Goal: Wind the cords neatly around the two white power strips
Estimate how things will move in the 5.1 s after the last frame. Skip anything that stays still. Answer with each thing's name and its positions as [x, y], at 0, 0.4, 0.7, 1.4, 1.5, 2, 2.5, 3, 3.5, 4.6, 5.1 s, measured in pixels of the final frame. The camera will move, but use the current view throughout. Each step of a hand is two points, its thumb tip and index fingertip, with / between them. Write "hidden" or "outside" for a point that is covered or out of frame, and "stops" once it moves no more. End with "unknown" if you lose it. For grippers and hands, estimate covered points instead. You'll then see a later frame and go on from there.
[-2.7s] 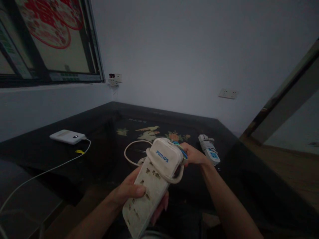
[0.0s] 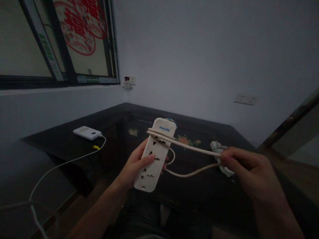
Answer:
white Philips power strip with cord: [156, 155] [160, 168] [166, 180] [163, 177] [166, 182] [175, 193] [173, 177] [174, 199] [178, 207] [160, 117] [131, 105]
left hand: [155, 156]/[159, 142] [155, 167]/[170, 161] [157, 171]/[177, 186] [156, 172]/[177, 189] [156, 179]/[181, 197] [173, 205]/[181, 174] [174, 188]/[180, 165] [174, 214]/[185, 190] [176, 224]/[191, 195] [158, 125]/[162, 112] [131, 107]/[129, 94]
right hand: [215, 155]/[220, 166] [202, 159]/[199, 168] [209, 167]/[201, 179] [187, 166]/[188, 168] [183, 163]/[185, 167] [176, 155]/[184, 150] [176, 152]/[182, 157] [183, 166]/[188, 162] [186, 152]/[185, 146] [268, 32]/[273, 40] unknown

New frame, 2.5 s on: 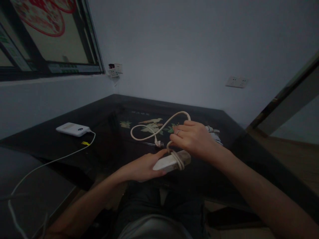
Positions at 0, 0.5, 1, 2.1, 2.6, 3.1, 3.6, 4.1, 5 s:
white Philips power strip with cord: [165, 164] [167, 185] [172, 191] [148, 105] [117, 94] [85, 68] outside [169, 68] [172, 102]
left hand: [167, 174]/[173, 152] [168, 198]/[179, 174] [169, 206]/[184, 178] [148, 114]/[151, 100] [118, 96]/[113, 82] [99, 71]/[92, 57] outside [171, 66]/[180, 16] [176, 108]/[174, 96]
right hand: [167, 140]/[174, 143] [175, 153]/[181, 148] [179, 139]/[177, 133] outside unknown

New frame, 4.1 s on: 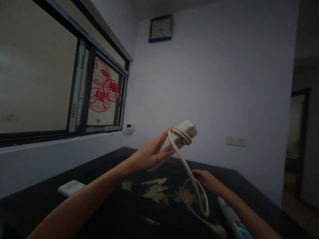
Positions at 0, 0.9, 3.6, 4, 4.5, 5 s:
white Philips power strip with cord: [172, 143] [175, 174] [173, 209] [167, 210] [166, 216] [166, 217]
left hand: [172, 154]/[176, 130] [178, 180]/[177, 166] unknown
right hand: [193, 179]/[189, 175] [208, 182]/[207, 194] [175, 189]/[178, 191] [172, 191]/[174, 190] [173, 189]/[171, 190] [174, 192]/[171, 193]

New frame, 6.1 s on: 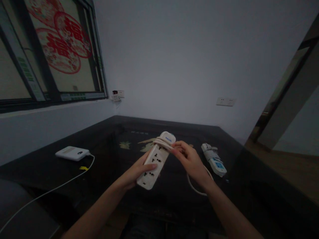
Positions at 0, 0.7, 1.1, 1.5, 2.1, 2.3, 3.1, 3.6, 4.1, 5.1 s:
white Philips power strip with cord: [156, 160] [140, 167] [137, 171] [160, 190] [162, 161] [156, 156] [139, 131] [142, 142] [142, 146] [146, 153]
left hand: [158, 166]/[158, 150] [138, 173]/[146, 160] [124, 174]/[145, 175] [136, 211]/[172, 191] [161, 171]/[163, 156] [157, 163]/[159, 150] [138, 144]/[134, 120] [140, 149]/[147, 136] [136, 150]/[150, 145] [144, 156]/[148, 144]
right hand: [171, 150]/[170, 151] [171, 159]/[172, 171] [179, 165]/[180, 176] [165, 149]/[169, 153] [160, 145]/[165, 147] [161, 151]/[164, 153] [167, 166]/[173, 176] [173, 141]/[171, 143] [174, 144]/[172, 151] [201, 155]/[200, 165]

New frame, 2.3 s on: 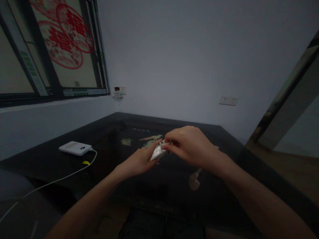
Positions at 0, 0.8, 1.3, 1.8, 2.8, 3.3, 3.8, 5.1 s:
white Philips power strip with cord: [159, 152] [142, 126] [144, 137] [145, 142] [149, 149] [151, 147] [151, 149] [156, 156]
left hand: [159, 158]/[161, 146] [141, 139]/[137, 116] [143, 144]/[149, 131] [139, 145]/[153, 141] [147, 151]/[150, 140] [150, 150]/[145, 136] [149, 149]/[146, 134] [147, 149]/[163, 150]
right hand: [163, 146]/[167, 149] [169, 162]/[174, 171] [176, 137]/[174, 140] [177, 140]/[174, 147] [204, 152]/[201, 161] [197, 152]/[194, 159] [195, 154]/[192, 162] [187, 157]/[182, 168]

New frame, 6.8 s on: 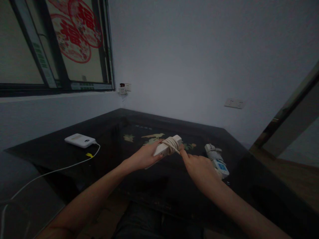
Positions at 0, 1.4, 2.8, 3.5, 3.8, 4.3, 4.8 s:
white Philips power strip with cord: [163, 150] [160, 159] [175, 174] [163, 170] [166, 174] [168, 181] [164, 180]
left hand: [164, 156]/[165, 142] [159, 158]/[166, 156] [174, 171]/[183, 177] [168, 173]/[167, 166] [172, 181]/[171, 167] [169, 181]/[172, 178] [164, 178]/[172, 175]
right hand: [188, 160]/[182, 156] [191, 168]/[184, 169] [182, 167]/[182, 157] [180, 169]/[171, 161] [186, 162]/[179, 158] [184, 164]/[178, 159] [182, 165]/[174, 160]

